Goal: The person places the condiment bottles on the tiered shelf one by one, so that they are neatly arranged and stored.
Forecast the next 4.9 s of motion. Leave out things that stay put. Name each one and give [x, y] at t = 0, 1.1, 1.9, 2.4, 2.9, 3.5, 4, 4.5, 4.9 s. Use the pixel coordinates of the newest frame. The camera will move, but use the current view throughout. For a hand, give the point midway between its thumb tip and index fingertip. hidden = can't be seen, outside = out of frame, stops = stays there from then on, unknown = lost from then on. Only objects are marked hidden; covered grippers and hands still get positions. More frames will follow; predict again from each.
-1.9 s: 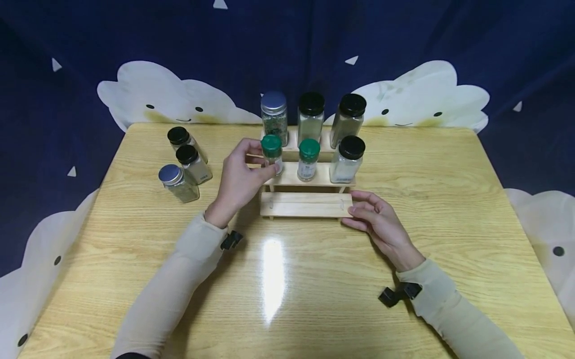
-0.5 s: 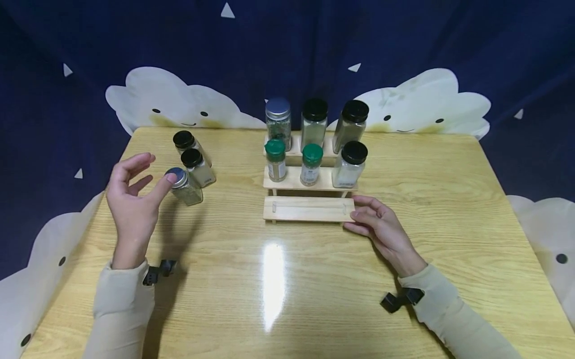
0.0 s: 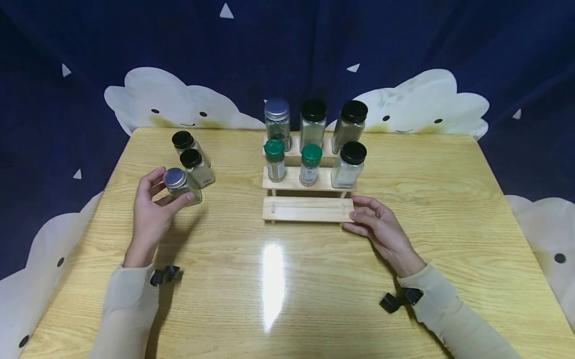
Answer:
glass spice jar with silver lid: [182, 186] [184, 190] [215, 198] [265, 201] [300, 201] [322, 201] [335, 200] [342, 200] [344, 198]
left hand: [182, 181] [185, 186] [218, 193] [271, 199] [307, 198] [330, 198] [343, 197] [351, 196] [352, 195]

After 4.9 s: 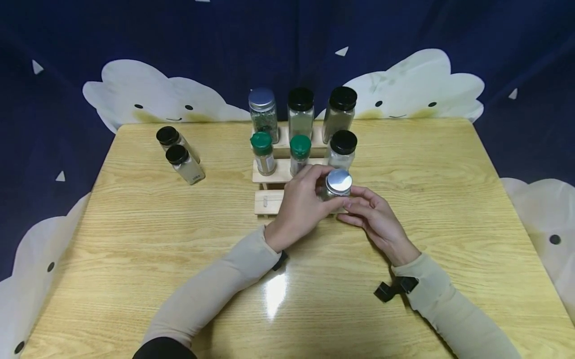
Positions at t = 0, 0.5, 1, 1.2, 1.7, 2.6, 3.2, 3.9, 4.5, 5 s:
black-lidded jar of pale spice: [185, 165] [185, 165] [185, 165] [185, 165] [185, 165] [186, 165] [186, 164] [189, 169] [199, 174] [219, 178]
left hand: [344, 186] [343, 185] [309, 191] [259, 178] [173, 149] [183, 158] [184, 160] [187, 166] [198, 169] [219, 177]

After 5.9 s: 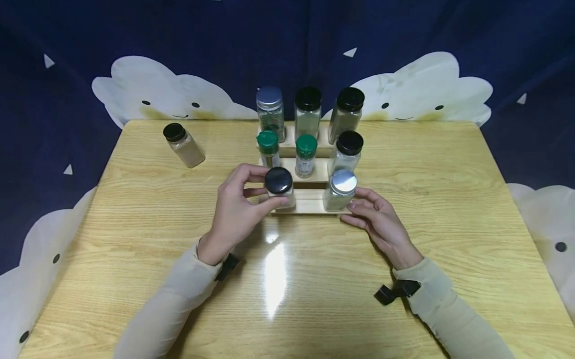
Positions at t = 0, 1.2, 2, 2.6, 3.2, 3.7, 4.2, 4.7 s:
black-lidded jar of pale spice: [280, 188] [303, 190] stops
left hand: [283, 187] [306, 190] [306, 186] [266, 175] [176, 121] [182, 130] [184, 136] [184, 140]

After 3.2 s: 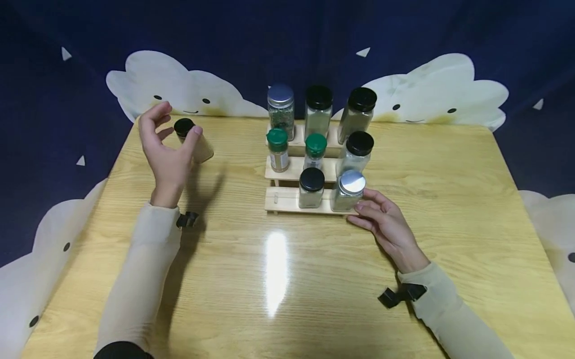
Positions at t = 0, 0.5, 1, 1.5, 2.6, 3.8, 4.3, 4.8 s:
black-lidded jar of brown spice: [195, 142] [194, 141] [194, 141] [194, 145] [227, 167] [276, 189] stops
left hand: [187, 116] [192, 126] [194, 132] [194, 136] [226, 162] [278, 186] [281, 186] [282, 183]

